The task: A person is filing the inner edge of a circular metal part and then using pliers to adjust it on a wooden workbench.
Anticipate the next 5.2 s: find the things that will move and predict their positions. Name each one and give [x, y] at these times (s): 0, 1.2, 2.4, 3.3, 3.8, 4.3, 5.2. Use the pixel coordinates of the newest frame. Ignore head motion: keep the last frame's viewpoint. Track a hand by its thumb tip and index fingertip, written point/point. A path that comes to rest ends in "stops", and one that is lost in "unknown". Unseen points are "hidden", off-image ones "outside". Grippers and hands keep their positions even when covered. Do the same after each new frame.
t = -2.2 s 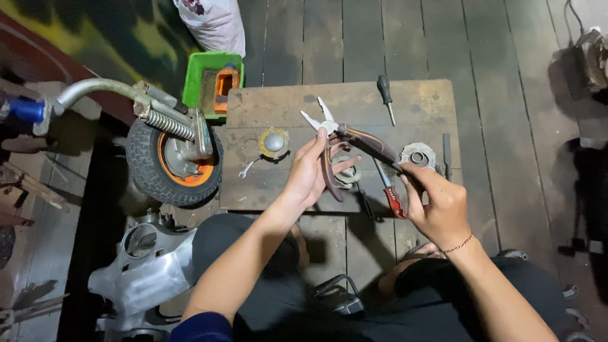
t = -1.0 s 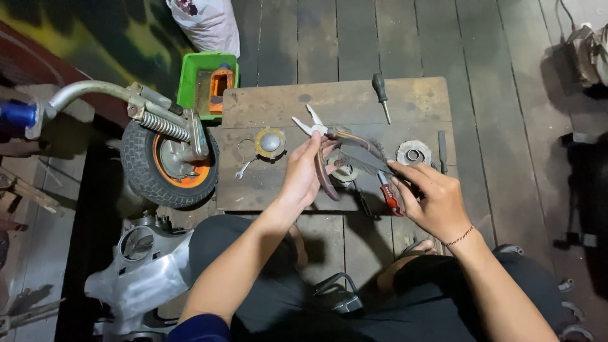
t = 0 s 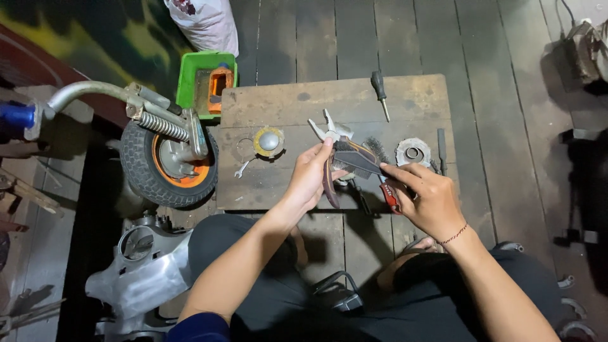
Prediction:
pliers with purple and yellow handles: [336, 143] [335, 144] [336, 144] [324, 137] [314, 132] [312, 131] [337, 146]
black plastic brush: [373, 167] [377, 167] [381, 169] [387, 168] [389, 184] [391, 176] [398, 155]
left hand: [332, 135]/[338, 141] [332, 137]/[336, 141] [331, 137]/[338, 142] [317, 133]/[328, 136] [305, 128]/[317, 129] [303, 127]/[318, 128] [332, 136]/[342, 142]
right hand: [396, 179]/[385, 170] [393, 179]/[389, 169] [392, 181]/[389, 174] [404, 179]/[397, 173] [407, 195]/[403, 189] [404, 183]/[400, 180] [411, 163]/[405, 165]

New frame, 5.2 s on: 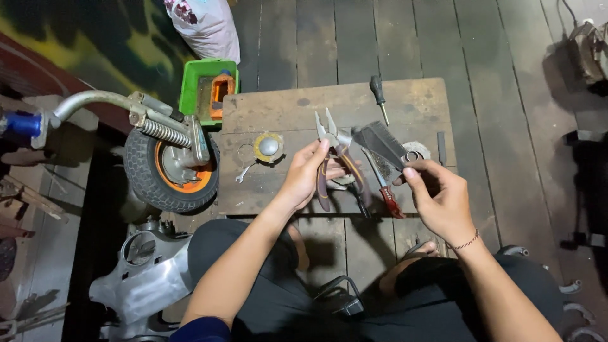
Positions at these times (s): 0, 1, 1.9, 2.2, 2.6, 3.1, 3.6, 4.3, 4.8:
pliers with purple and yellow handles: [333, 150] [336, 161] [337, 153] [339, 149] [328, 148] [321, 145] [320, 146] [324, 154] [330, 159]
black plastic brush: [394, 158] [391, 168] [401, 154] [386, 163] [388, 161] [371, 176] [384, 166] [405, 155] [399, 163]
left hand: [328, 139]/[339, 145] [330, 147]/[345, 160] [344, 164]/[339, 137] [329, 169]/[334, 139] [315, 160]/[320, 132] [307, 156]/[308, 134] [301, 156]/[306, 136] [305, 171]/[311, 135] [297, 159]/[321, 138]
right hand: [407, 166]/[401, 168] [403, 173]/[399, 168] [415, 163]/[410, 159] [404, 170]/[398, 166] [407, 171]/[401, 166] [394, 189]/[386, 183] [403, 177]/[395, 172] [439, 167]/[421, 154] [450, 171]/[409, 155]

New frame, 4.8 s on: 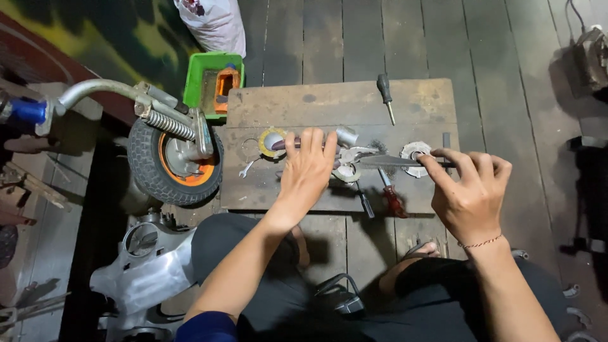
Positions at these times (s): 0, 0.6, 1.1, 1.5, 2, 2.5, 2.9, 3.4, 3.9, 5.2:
pliers with purple and yellow handles: [338, 157] [336, 155] [341, 165] [350, 165] [348, 162] [352, 159] [348, 148] [348, 148] [352, 156] [344, 153]
black plastic brush: [409, 162] [416, 157] [405, 165] [413, 159] [438, 138] [405, 159] [416, 152] [409, 159] [405, 168] [398, 183]
left hand: [305, 155]/[330, 135] [311, 173]/[329, 140] [318, 181]/[338, 145] [325, 172]/[344, 145] [340, 181]/[360, 162] [357, 173]/[359, 151] [320, 170]/[345, 134] [311, 151]/[350, 132] [310, 149]/[355, 133] [334, 154]/[344, 136]
right hand: [460, 172]/[419, 155] [471, 166]/[433, 152] [457, 167]/[420, 153] [464, 170]/[431, 149] [455, 157]/[450, 145] [417, 177]/[410, 163] [431, 173]/[428, 157] [437, 175]/[423, 164] [435, 182]/[419, 172] [425, 191]/[411, 187]

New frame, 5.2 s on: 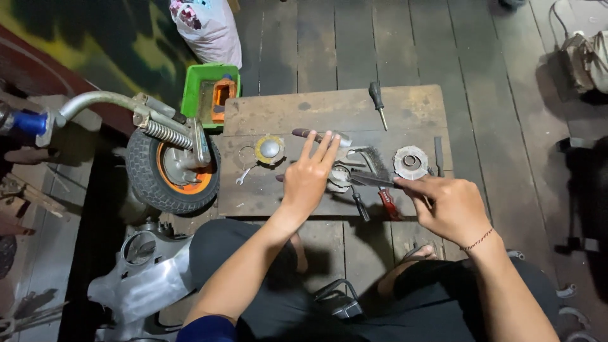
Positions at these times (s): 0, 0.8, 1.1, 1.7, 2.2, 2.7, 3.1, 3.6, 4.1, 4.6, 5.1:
black plastic brush: [389, 184] [384, 191] [411, 148] [379, 194] [393, 179] [402, 183] [400, 185] [428, 139] [426, 138] [404, 152] [392, 169]
left hand: [327, 158]/[337, 140] [303, 162]/[336, 136] [309, 169]/[337, 141] [320, 163]/[336, 145] [310, 170]/[332, 149] [313, 177]/[336, 158] [312, 170]/[336, 158] [310, 168]/[332, 153] [331, 162]/[327, 150] [328, 166]/[332, 152] [325, 167]/[334, 153]
right hand: [416, 191]/[402, 188] [411, 200]/[393, 189] [424, 170]/[423, 153] [400, 204]/[391, 198] [408, 195]/[400, 179] [414, 192]/[408, 182] [409, 198]/[402, 190] [437, 164]/[436, 146] [439, 165]/[438, 142] [408, 181]/[402, 163] [408, 185]/[400, 169]

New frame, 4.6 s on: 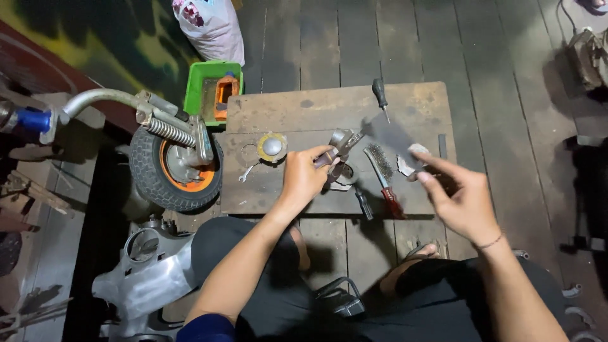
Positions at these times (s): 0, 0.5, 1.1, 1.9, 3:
pliers with purple and yellow handles: [333, 154] [334, 155] [335, 156] [338, 156] [327, 133]
black plastic brush: [407, 149] [395, 166] [402, 159] [407, 147] [398, 154]
left hand: [330, 163]/[334, 149] [327, 164]/[336, 151] [325, 165]/[338, 147] [328, 166]/[335, 152] [337, 137]/[335, 136]
right hand: [411, 179]/[405, 161] [411, 183]/[402, 167] [421, 181]/[411, 161] [422, 174]/[415, 163] [411, 175]/[409, 160]

